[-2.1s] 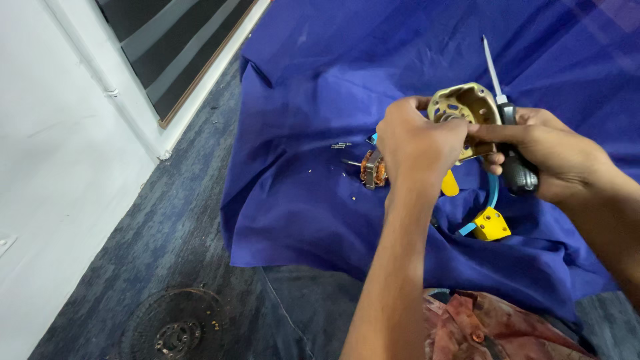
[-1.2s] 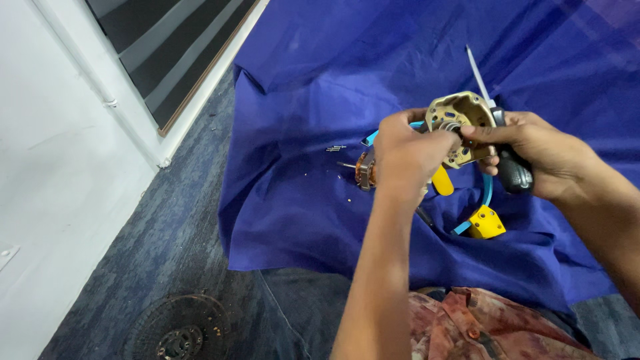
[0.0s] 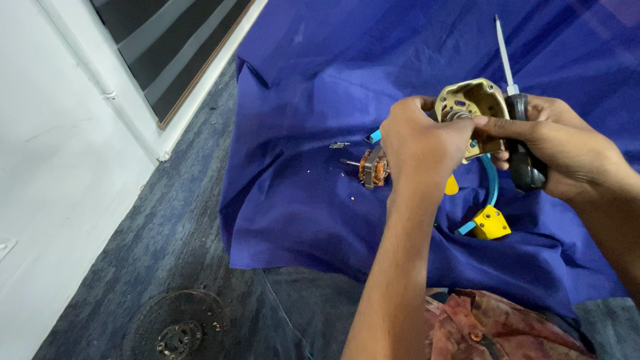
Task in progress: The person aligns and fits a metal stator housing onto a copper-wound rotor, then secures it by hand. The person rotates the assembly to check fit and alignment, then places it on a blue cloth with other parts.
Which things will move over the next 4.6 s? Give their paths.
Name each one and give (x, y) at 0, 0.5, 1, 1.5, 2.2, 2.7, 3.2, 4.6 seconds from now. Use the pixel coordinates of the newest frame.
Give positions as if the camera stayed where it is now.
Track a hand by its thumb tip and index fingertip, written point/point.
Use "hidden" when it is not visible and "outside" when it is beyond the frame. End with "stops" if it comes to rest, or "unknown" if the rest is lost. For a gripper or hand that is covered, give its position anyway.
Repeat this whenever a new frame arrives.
metal motor end housing: (472, 116) (472, 118) (485, 107) (491, 105) (492, 108) (498, 110) (490, 117) (430, 104)
black-handled flathead screwdriver: (517, 104) (517, 102) (529, 97) (532, 96) (523, 103) (529, 107) (522, 111) (511, 111)
left hand: (479, 117)/(446, 113) (455, 122)/(424, 96) (471, 117)/(452, 94) (470, 106)/(454, 90) (487, 117)/(491, 48) (479, 130)/(498, 113) (476, 137)/(493, 121) (437, 106)/(420, 108)
right hand: (477, 121)/(476, 124) (477, 121)/(479, 121) (493, 110)/(486, 104) (502, 106)/(496, 103) (503, 114)/(497, 120) (508, 111)/(506, 117) (499, 115)/(500, 124) (506, 109)/(484, 111)

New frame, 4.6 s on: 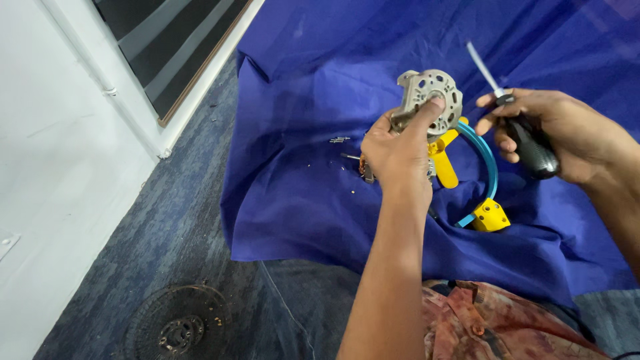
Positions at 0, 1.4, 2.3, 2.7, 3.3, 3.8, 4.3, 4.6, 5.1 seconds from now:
metal motor end housing: (430, 101) (453, 115) (467, 121) (446, 122) (443, 130) (449, 136) (458, 135) (458, 136) (464, 132)
black-handled flathead screwdriver: (510, 108) (518, 99) (510, 114) (534, 120) (519, 140) (479, 124) (482, 125) (483, 126) (492, 123)
left hand: (437, 103)/(420, 105) (457, 100)/(447, 100) (467, 108)/(459, 107) (446, 107)/(442, 103) (443, 116)/(435, 115) (453, 120)/(446, 119) (458, 123)/(453, 121) (461, 124)/(455, 120) (467, 120)/(457, 118)
right hand: (506, 106)/(484, 108) (489, 103)/(473, 94) (506, 90)/(479, 111) (517, 99)/(481, 103) (499, 126)/(482, 128) (491, 126)/(476, 121) (497, 124)/(489, 127) (497, 126)/(488, 128) (501, 124)/(494, 125)

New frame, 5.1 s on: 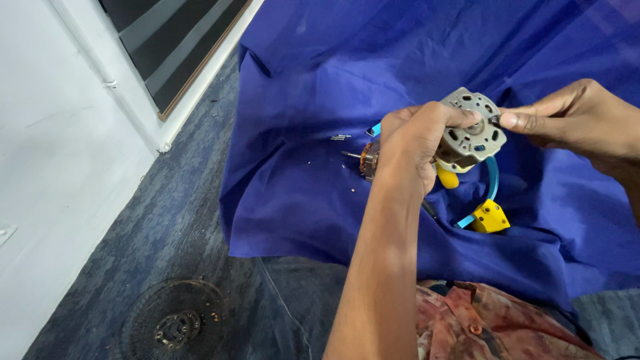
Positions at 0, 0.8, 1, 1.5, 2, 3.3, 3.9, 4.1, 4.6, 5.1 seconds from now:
metal motor end housing: (469, 128) (460, 132) (459, 130) (460, 132) (464, 124) (464, 132) (451, 145) (452, 142) (454, 144) (476, 133)
black-handled flathead screwdriver: (496, 120) (482, 127) (482, 124) (481, 130) (551, 151) (486, 122) (460, 143) (461, 138) (538, 158) (532, 157)
left hand: (472, 116)/(462, 114) (462, 120)/(451, 120) (461, 119)/(452, 115) (462, 122)/(453, 119) (463, 110)/(462, 109) (463, 121)/(449, 110) (454, 132)/(450, 122) (453, 132)/(446, 124) (459, 135)/(452, 129) (483, 116)/(440, 109)
right hand: (505, 121)/(498, 121) (499, 129)/(489, 128) (499, 128)/(491, 127) (500, 133)/(496, 133) (506, 104)/(527, 143) (505, 123)/(500, 128) (475, 146)/(480, 146) (478, 139)/(476, 138) (504, 92)/(466, 118) (506, 104)/(498, 131)

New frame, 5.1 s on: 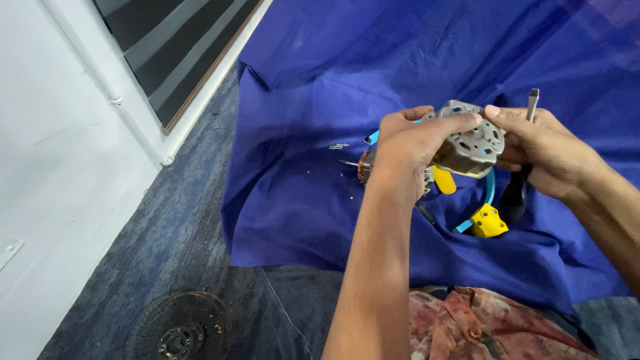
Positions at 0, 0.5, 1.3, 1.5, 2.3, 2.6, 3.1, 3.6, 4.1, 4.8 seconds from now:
metal motor end housing: (467, 138) (458, 114) (454, 104) (457, 109) (447, 123) (448, 124) (446, 118) (441, 114) (435, 115) (446, 118)
black-handled flathead screwdriver: (522, 160) (521, 164) (516, 164) (517, 165) (506, 168) (508, 170) (501, 174) (497, 177) (530, 161) (527, 158)
left hand: (473, 121)/(433, 115) (472, 102)/(447, 93) (458, 93)/(459, 87) (465, 93)/(461, 91) (452, 104)/(445, 100) (461, 114)/(455, 109) (461, 106)/(445, 106) (457, 110)/(440, 97) (444, 103)/(428, 95) (454, 104)/(448, 106)
right hand: (496, 110)/(489, 136) (498, 99)/(507, 133) (499, 95)/(507, 126) (501, 91)/(503, 130) (487, 95)/(500, 133) (492, 104)/(500, 140) (489, 105)/(492, 142) (485, 104)/(485, 146) (501, 105)/(489, 127) (485, 110)/(487, 129)

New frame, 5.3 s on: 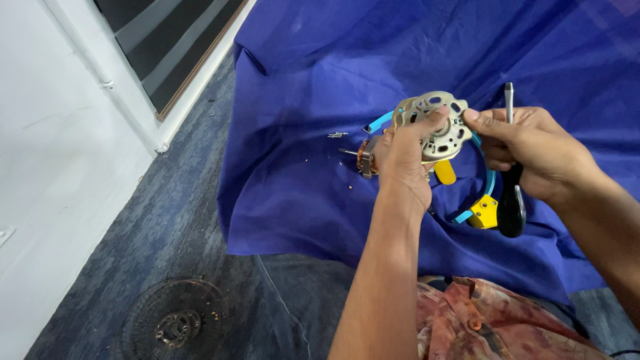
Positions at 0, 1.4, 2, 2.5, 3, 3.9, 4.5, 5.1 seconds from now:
metal motor end housing: (432, 126) (419, 139) (408, 135) (428, 118) (437, 112) (437, 118) (436, 117) (432, 124)
black-handled flathead screwdriver: (511, 162) (486, 172) (483, 163) (466, 113) (471, 111) (467, 116) (465, 114) (458, 122)
left hand: (442, 113)/(432, 107) (426, 122)/(420, 117) (415, 117)/(408, 116) (442, 98)/(433, 96) (449, 93)/(442, 91) (452, 103)/(443, 101) (450, 100)/(442, 100) (445, 108)/(440, 105)
right hand: (472, 115)/(477, 136) (450, 121)/(473, 142) (469, 110)/(463, 129) (477, 113)/(469, 114) (483, 112)/(480, 114) (481, 117)/(479, 119) (476, 117)/(478, 128) (466, 126)/(472, 137)

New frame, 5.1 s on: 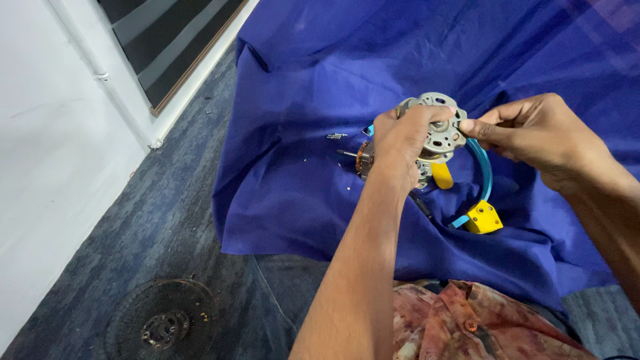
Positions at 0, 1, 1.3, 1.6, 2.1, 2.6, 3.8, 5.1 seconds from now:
metal motor end housing: (433, 126) (427, 127) (428, 126) (427, 126) (431, 118) (468, 121) (454, 112) (449, 105)
black-handled flathead screwdriver: (459, 124) (449, 125) (453, 117) (449, 119) (476, 146) (504, 173) (523, 140) (525, 137)
left hand: (447, 110)/(442, 107) (439, 114)/(436, 113) (436, 108)/(429, 104) (438, 107)/(430, 103) (438, 101)/(433, 99) (466, 132)/(460, 123) (446, 92)/(446, 95) (448, 102)/(433, 82)
right hand: (467, 128)/(472, 140) (455, 130)/(462, 142) (459, 119)/(464, 131) (457, 121)/(461, 131) (468, 109)/(473, 132) (497, 82)/(487, 120) (458, 119)/(461, 91) (458, 124)/(460, 103)

